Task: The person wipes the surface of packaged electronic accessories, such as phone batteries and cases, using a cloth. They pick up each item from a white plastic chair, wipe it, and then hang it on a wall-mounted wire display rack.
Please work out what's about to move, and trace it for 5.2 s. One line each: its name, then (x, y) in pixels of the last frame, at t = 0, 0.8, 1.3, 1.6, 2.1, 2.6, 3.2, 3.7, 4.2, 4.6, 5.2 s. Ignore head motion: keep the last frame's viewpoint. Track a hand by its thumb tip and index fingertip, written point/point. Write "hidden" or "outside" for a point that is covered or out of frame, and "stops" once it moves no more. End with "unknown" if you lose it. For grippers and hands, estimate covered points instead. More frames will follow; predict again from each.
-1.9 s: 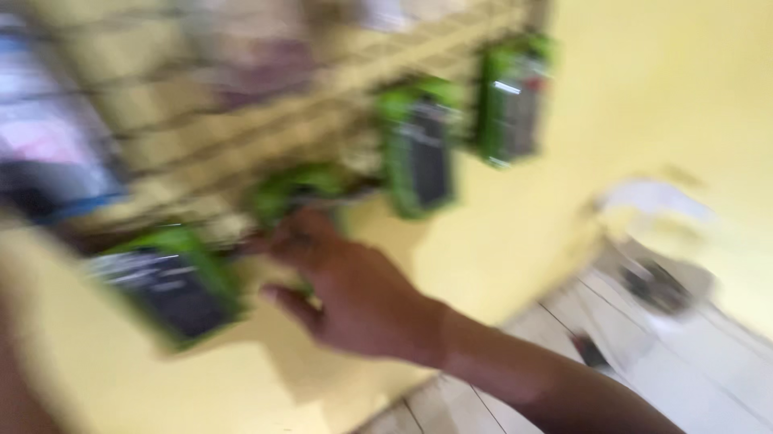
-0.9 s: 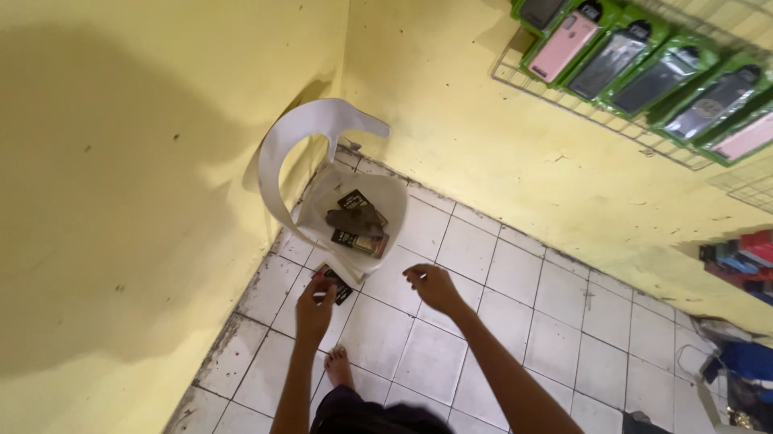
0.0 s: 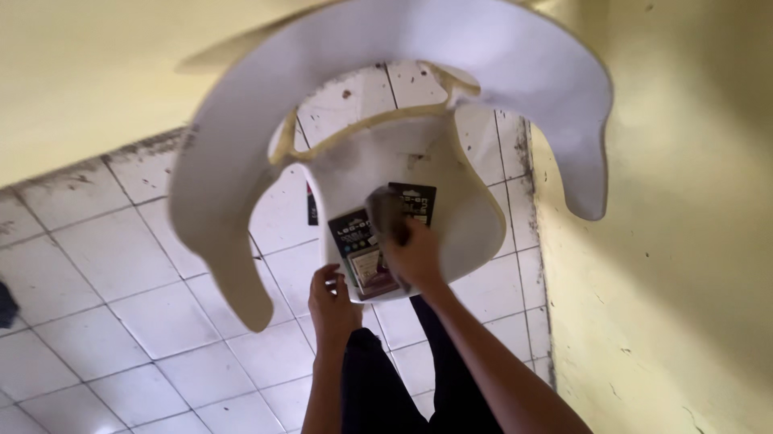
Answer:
dark brown wiping cloth: (389, 217) (506, 271) outside hidden hidden hidden hidden outside (412, 277) (392, 317) (392, 317)
black Log-On battery pack: (412, 212) (408, 248) (341, 341) outside hidden hidden hidden outside (324, 400) (328, 403) outside
left hand: (342, 279)/(338, 264) (413, 263)/(390, 226) outside/(338, 415) outside unknown
right hand: (394, 244)/(405, 226) (506, 287)/(504, 265) outside unknown

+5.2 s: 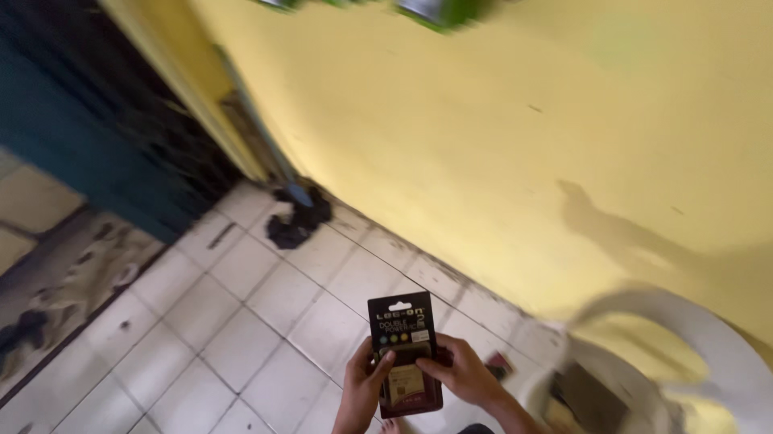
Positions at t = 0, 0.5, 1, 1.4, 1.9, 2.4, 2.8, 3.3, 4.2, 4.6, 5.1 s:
dark brown wiping cloth: (588, 398) (588, 398) (588, 398) (588, 398) (588, 398) (588, 398) (588, 398) (588, 398) (588, 398) (588, 398) (612, 417)
black Log-On battery pack: (405, 353) (286, 294) (192, 135) outside outside outside outside hidden hidden hidden hidden
left hand: (392, 349)/(393, 338) (274, 313)/(276, 301) (185, 157)/(153, 114) outside outside outside outside (277, 116)/(289, 108) (530, 413)/(539, 416) outside/(595, 419) outside/(555, 413)
right hand: (415, 363)/(411, 347) (296, 298)/(295, 291) (200, 145)/(203, 133) outside outside outside outside (302, 140)/(311, 151) outside outside outside/(593, 414)

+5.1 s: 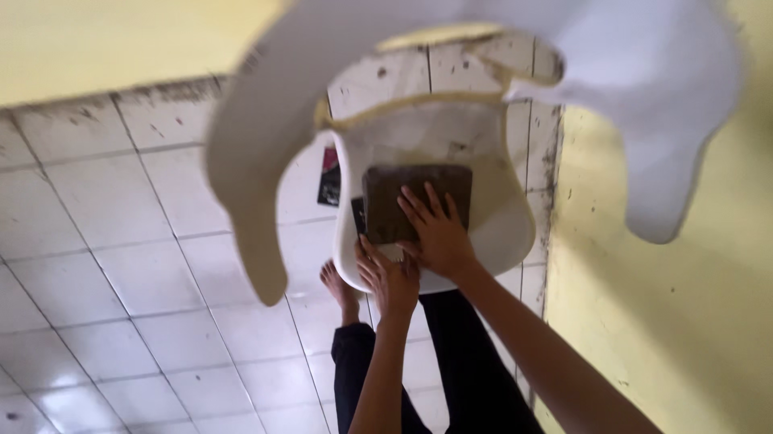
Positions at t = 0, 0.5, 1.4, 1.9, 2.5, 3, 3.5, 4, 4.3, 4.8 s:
dark brown wiping cloth: (417, 203) (447, 175) hidden hidden hidden hidden hidden hidden outside outside
black Log-On battery pack: (372, 239) (373, 220) outside hidden hidden outside hidden outside outside outside
left hand: (412, 254)/(358, 235) (385, 260)/(350, 215) outside unknown
right hand: (399, 242)/(402, 197) (440, 204)/(441, 181) unknown

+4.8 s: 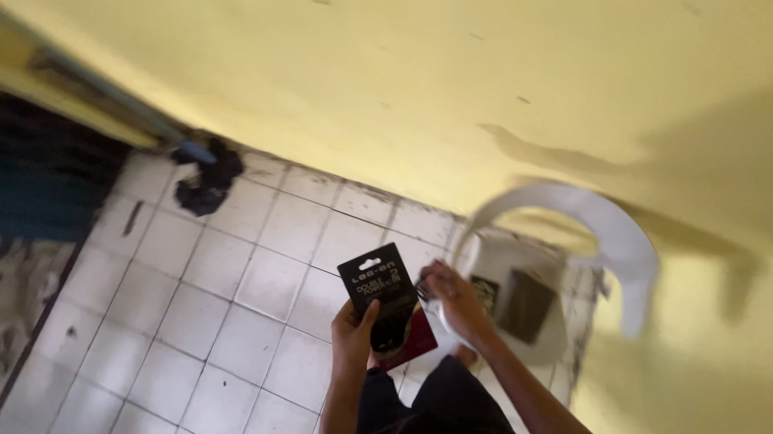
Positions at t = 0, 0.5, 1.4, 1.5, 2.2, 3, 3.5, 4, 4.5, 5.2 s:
dark brown wiping cloth: (525, 306) (525, 306) (525, 306) (525, 306) (525, 306) (525, 306) (525, 306) (525, 306) (525, 306) (569, 338)
black Log-On battery pack: (386, 306) (203, 300) (16, 125) outside hidden outside hidden hidden hidden hidden
black Log-On battery pack: (483, 297) (483, 297) (483, 297) (483, 297) (483, 297) (483, 297) (483, 297) (483, 297) (483, 297) (522, 340)
left hand: (375, 303)/(376, 298) (186, 319)/(211, 282) outside outside unknown
right hand: (429, 282)/(426, 275) (201, 311)/(190, 305) outside outside unknown

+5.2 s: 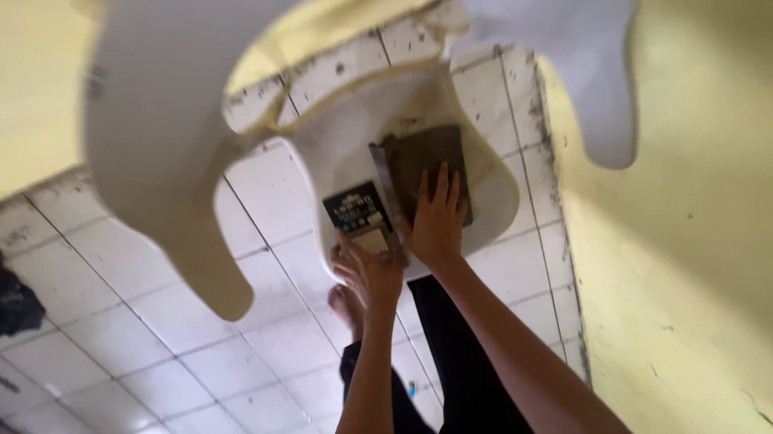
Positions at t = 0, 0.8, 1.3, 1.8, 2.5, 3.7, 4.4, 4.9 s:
dark brown wiping cloth: (425, 172) hidden hidden hidden hidden (383, 256) outside outside
black Log-On battery pack: (362, 224) outside hidden hidden hidden outside outside outside
left hand: (396, 241)/(338, 232) outside outside unknown
right hand: (402, 213)/(427, 171) outside unknown

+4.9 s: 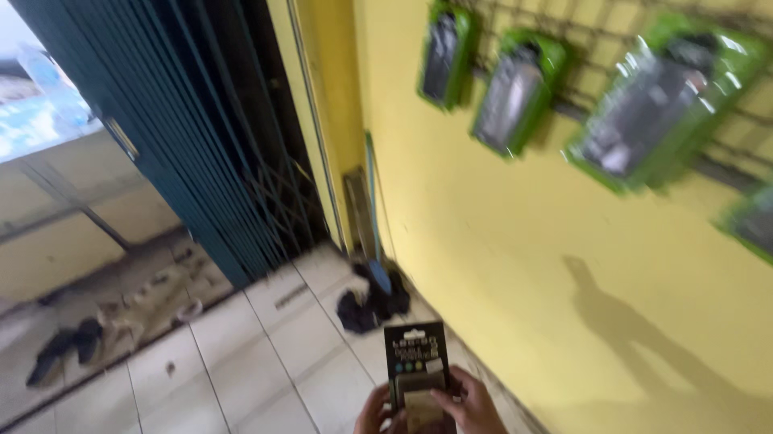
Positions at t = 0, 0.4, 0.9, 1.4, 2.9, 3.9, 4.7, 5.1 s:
black Log-On battery pack: (419, 379) (366, 216) outside outside hidden hidden hidden hidden
left hand: (403, 394)/(397, 374) (360, 217)/(353, 186) outside outside outside outside outside outside
right hand: (433, 395)/(434, 379) (380, 232)/(397, 187) outside outside outside outside outside outside

